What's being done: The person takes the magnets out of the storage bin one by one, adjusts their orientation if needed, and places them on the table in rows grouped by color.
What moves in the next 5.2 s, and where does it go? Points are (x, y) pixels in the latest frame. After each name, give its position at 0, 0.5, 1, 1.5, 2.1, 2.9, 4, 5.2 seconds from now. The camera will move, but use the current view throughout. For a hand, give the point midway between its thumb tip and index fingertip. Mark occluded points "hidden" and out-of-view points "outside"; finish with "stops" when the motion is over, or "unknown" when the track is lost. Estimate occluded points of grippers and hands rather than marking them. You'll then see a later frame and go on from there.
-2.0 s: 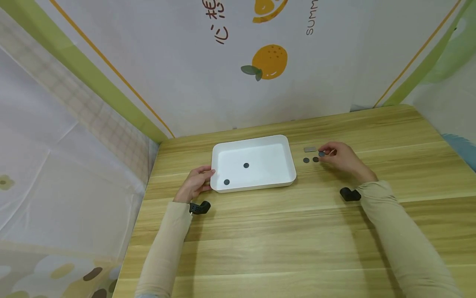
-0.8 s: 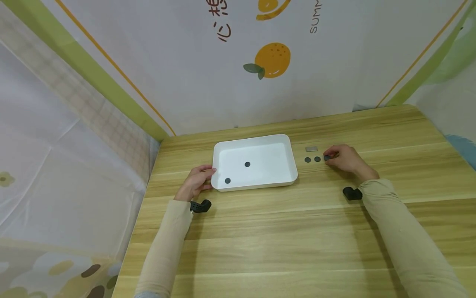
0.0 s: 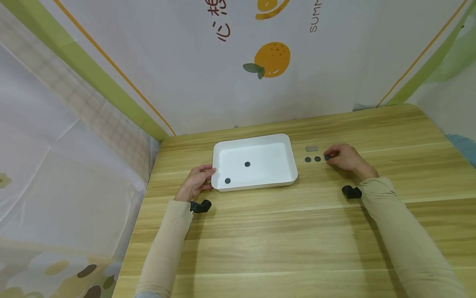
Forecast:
right hand: (323, 158) (324, 158) (323, 156) (299, 145) (258, 158) (243, 164) (244, 167) (245, 170)

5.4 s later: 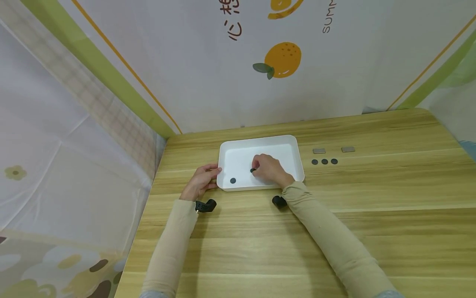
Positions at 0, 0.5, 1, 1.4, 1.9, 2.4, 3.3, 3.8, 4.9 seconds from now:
round dark gray magnet: (253, 170) (254, 166) (258, 162) (262, 160) (268, 157) (274, 155) (294, 151) (315, 149) (347, 148)
right hand: (251, 171) (252, 167) (253, 162) (256, 161) (263, 159) (268, 157) (289, 152) (310, 149) (341, 149)

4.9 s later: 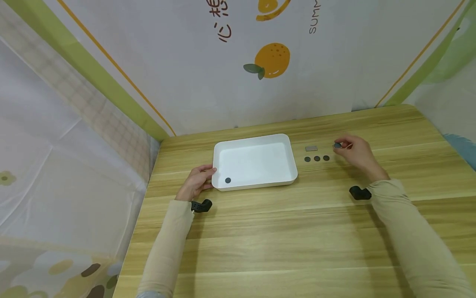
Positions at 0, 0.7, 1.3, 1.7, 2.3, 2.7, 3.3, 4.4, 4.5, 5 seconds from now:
round dark gray magnet: (337, 145) (339, 153) (337, 155) stops
right hand: (332, 145) (333, 154) (332, 156) (332, 156) (333, 157) (333, 156) (304, 145) (228, 178) (226, 178) (224, 181)

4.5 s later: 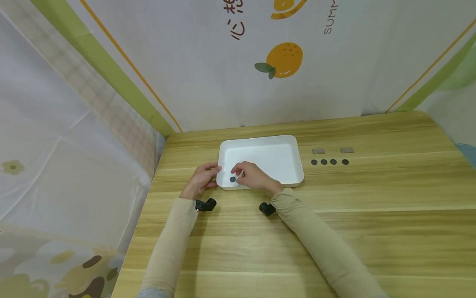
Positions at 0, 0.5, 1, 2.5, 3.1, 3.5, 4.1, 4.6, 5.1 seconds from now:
round dark gray magnet: (233, 179) (233, 179) (232, 179) (235, 181) (235, 179) (237, 173) (237, 170) (244, 164) (256, 158)
right hand: (231, 177) (229, 180) (230, 180) (231, 183) (233, 181) (233, 176) (231, 171) (238, 165) (249, 160)

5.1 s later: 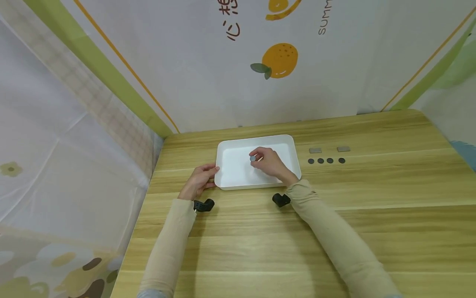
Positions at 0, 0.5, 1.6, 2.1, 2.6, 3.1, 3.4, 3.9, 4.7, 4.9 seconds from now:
round dark gray magnet: (253, 158) (264, 151) (294, 144) (308, 145) (323, 143) (340, 142) (345, 144) (353, 148) (355, 155) (354, 155)
right hand: (247, 160) (258, 153) (288, 146) (303, 147) (317, 144) (334, 143) (339, 144) (348, 149) (348, 154) (348, 155)

